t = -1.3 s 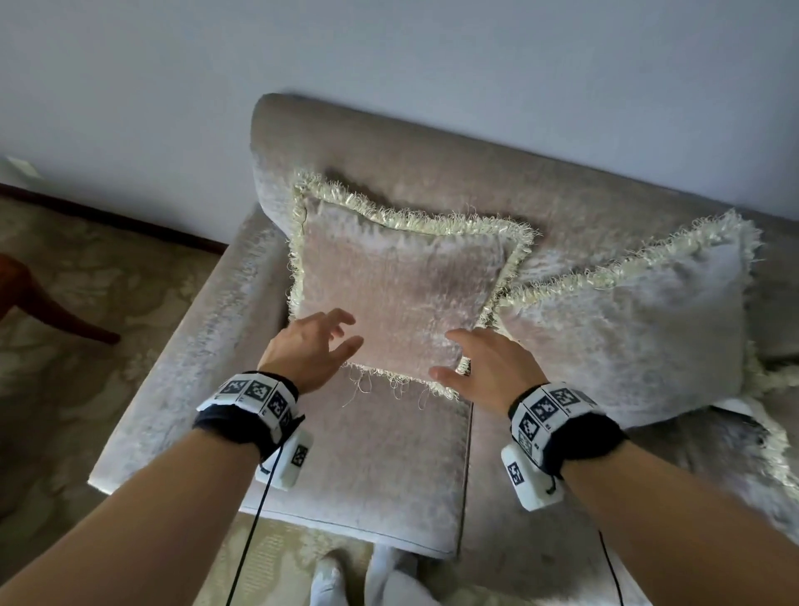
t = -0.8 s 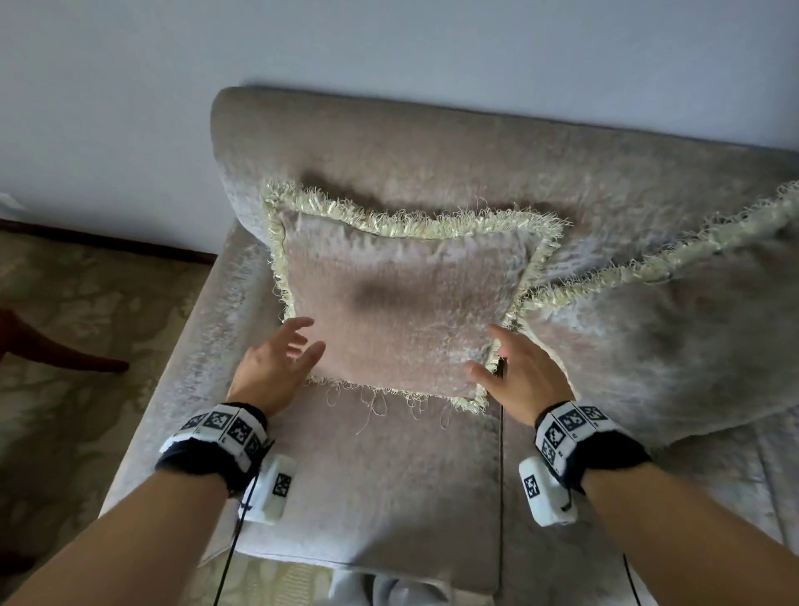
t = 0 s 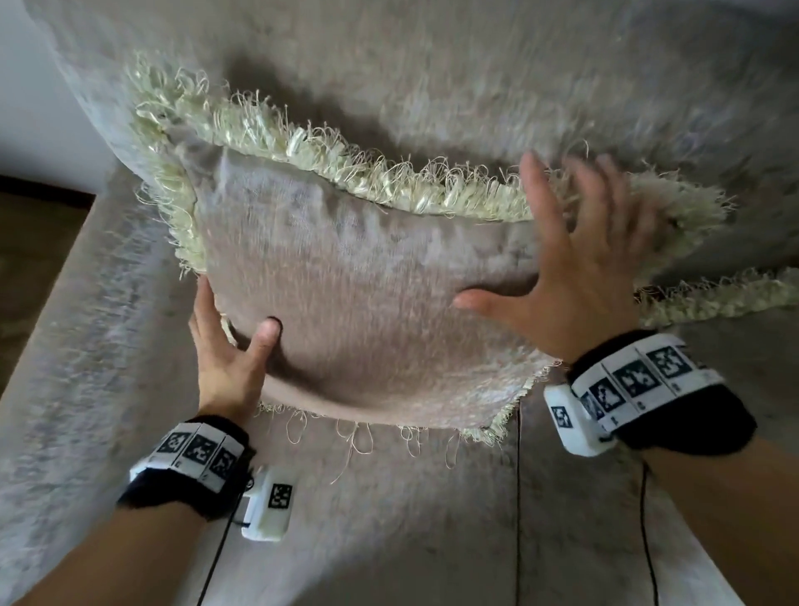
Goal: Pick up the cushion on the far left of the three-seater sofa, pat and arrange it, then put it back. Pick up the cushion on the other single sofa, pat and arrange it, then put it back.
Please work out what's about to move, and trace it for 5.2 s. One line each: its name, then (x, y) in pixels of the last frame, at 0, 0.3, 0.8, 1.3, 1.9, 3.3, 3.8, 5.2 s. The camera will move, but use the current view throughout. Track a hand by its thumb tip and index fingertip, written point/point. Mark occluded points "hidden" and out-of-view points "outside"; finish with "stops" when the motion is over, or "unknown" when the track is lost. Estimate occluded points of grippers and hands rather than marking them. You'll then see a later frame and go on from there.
pinkish-beige fringed velvet cushion: (381, 294) (387, 296) (386, 296) (439, 267) (448, 266) hidden hidden hidden
left hand: (273, 322)/(214, 272) (314, 342)/(269, 290) (313, 326)/(263, 309) (380, 240)/(322, 28) (395, 241)/(357, 110) unknown
right hand: (453, 293)/(524, 165) (444, 305)/(490, 241) (486, 283)/(525, 182) (559, 326)/(635, 234) (543, 328)/(613, 267) unknown

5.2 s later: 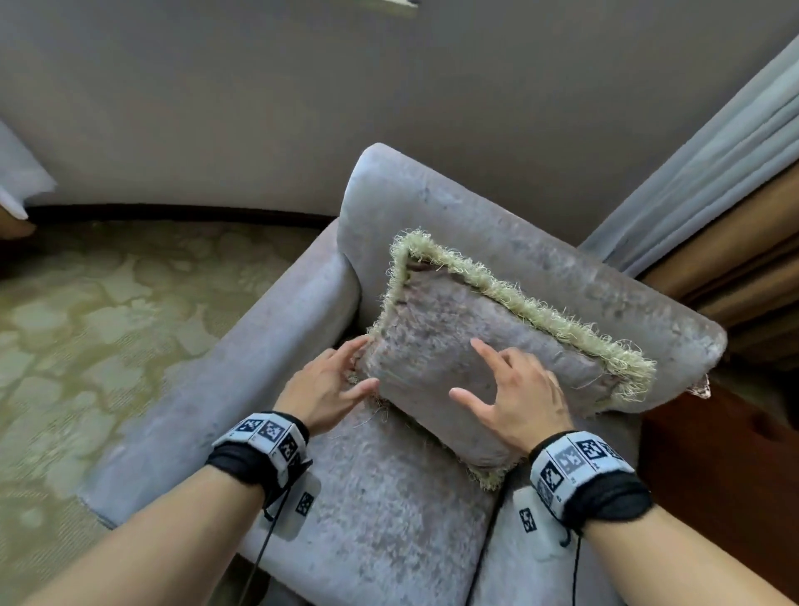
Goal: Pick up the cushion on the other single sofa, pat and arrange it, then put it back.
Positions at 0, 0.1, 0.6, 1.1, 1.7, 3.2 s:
grey fringed velvet cushion: (481, 356) (481, 356) (481, 356) (457, 340) (455, 341) (481, 340)
left hand: (380, 381)/(371, 336) (370, 360)/(359, 324) (393, 335)/(371, 298) (416, 337)/(392, 300) (419, 335)/(403, 303) (472, 312)/(464, 278)
right hand: (455, 384)/(474, 340) (446, 360)/(469, 319) (446, 326)/(467, 276) (455, 334)/(469, 288) (463, 324)/(473, 291) (533, 350)/(552, 327)

